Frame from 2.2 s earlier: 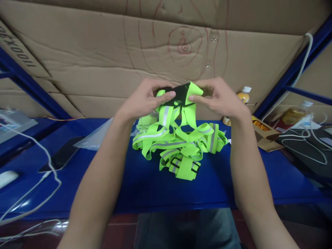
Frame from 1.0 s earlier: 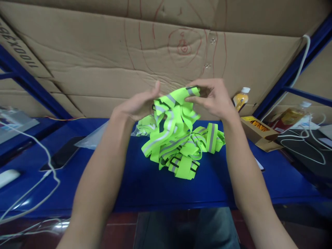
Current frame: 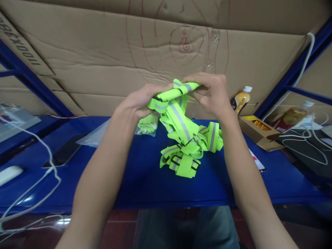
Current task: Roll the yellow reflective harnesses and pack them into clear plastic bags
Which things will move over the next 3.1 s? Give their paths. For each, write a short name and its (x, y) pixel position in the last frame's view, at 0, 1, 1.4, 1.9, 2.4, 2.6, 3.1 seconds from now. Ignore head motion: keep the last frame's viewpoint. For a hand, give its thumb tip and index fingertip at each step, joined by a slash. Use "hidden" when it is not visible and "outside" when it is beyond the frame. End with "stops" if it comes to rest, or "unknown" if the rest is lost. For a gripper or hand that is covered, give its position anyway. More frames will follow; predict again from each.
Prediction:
yellow reflective harness: (174, 107) (173, 106) (170, 105) (180, 103) (173, 130) (180, 130) (191, 137)
left hand: (179, 87)/(174, 97) (177, 84)/(177, 99) (178, 105)/(173, 95) (184, 92)/(181, 103) (176, 122)/(179, 123) (185, 133)/(179, 128) (193, 142)/(186, 136)
right hand: (190, 93)/(180, 87) (185, 96)/(178, 90) (181, 108)/(173, 91) (183, 108)/(185, 92) (189, 125)/(175, 121) (188, 141)/(186, 120) (196, 124)/(192, 132)

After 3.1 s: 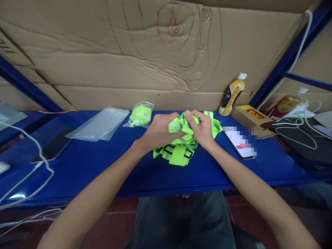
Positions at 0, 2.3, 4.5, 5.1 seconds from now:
yellow reflective harness: (183, 126) (183, 126) (183, 115) (188, 123)
clear plastic bag: (101, 124) (101, 124) (106, 121) (153, 121)
left hand: (186, 131)/(178, 126) (185, 134)/(175, 116) (125, 116)/(110, 102) (174, 141)/(172, 100)
right hand: (186, 111)/(185, 121) (177, 119)/(177, 110) (184, 118)/(192, 105) (193, 129)/(192, 112)

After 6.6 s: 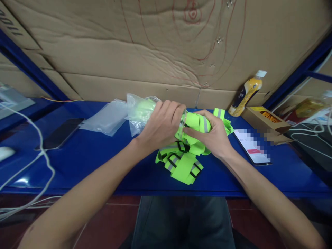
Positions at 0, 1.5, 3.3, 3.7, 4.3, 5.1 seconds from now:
yellow reflective harness: (191, 126) (169, 127) (126, 97) (152, 109) (151, 111) (146, 108)
yellow reflective harness: (180, 165) (180, 165) (180, 165) (180, 165) (180, 148) (179, 71)
clear plastic bag: (150, 117) (164, 125) (125, 95) (152, 109) (151, 111) (147, 107)
left hand: (183, 125)/(186, 110) (181, 125)/(185, 106) (128, 75)/(124, 82) (166, 94)/(159, 93) (172, 106)/(172, 101) (178, 40)/(179, 62)
right hand: (182, 130)/(190, 120) (186, 130)/(174, 127) (178, 158)/(170, 143) (178, 157)/(171, 142) (184, 151)/(177, 138) (182, 82)/(187, 71)

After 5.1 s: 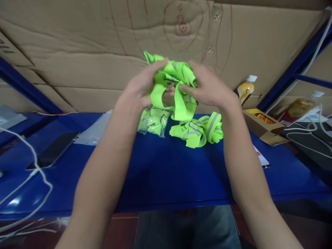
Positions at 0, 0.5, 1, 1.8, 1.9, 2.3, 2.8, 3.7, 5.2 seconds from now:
yellow reflective harness: (172, 84) (181, 92) (170, 96) (174, 117) (173, 116) (171, 112) (175, 113) (177, 115) hidden
left hand: (170, 54)/(173, 73) (181, 97)/(187, 74) (169, 85)/(159, 92) (181, 88)/(179, 86) (184, 89)/(177, 85) (174, 82)/(163, 76) (168, 91)/(176, 75) (184, 89)/(182, 79) unknown
right hand: (176, 93)/(181, 82) (187, 54)/(182, 85) (174, 74)/(181, 81) (173, 86)/(185, 72) (171, 97)/(180, 80) (185, 90)/(202, 84) (177, 80)/(192, 86) (172, 77)/(187, 89) unknown

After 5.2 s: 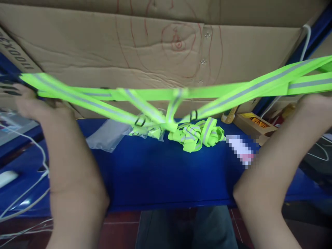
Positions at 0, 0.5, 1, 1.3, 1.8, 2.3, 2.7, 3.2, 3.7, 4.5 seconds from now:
yellow reflective harness: hidden hidden (169, 142) (173, 134) (173, 133) (175, 133) (173, 126) (172, 125) (175, 126) (175, 122)

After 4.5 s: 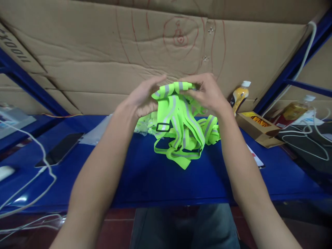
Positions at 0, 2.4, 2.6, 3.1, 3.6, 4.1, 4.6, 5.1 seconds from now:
yellow reflective harness: (176, 119) (166, 106) (164, 105) (172, 97) (166, 101) (176, 99) (173, 90) (169, 90)
left hand: (174, 77)/(175, 93) (164, 82)/(164, 87) (167, 94)/(165, 88) (174, 94)/(169, 88) (169, 90)/(165, 90) (182, 100)/(177, 88) (169, 70)/(171, 81) (177, 90)/(169, 75)
right hand: (175, 94)/(173, 90) (167, 99)/(165, 92) (167, 105)/(166, 91) (170, 107)/(182, 101) (177, 100)/(167, 92) (175, 111)/(181, 104) (176, 99)/(172, 86) (169, 112)/(168, 80)

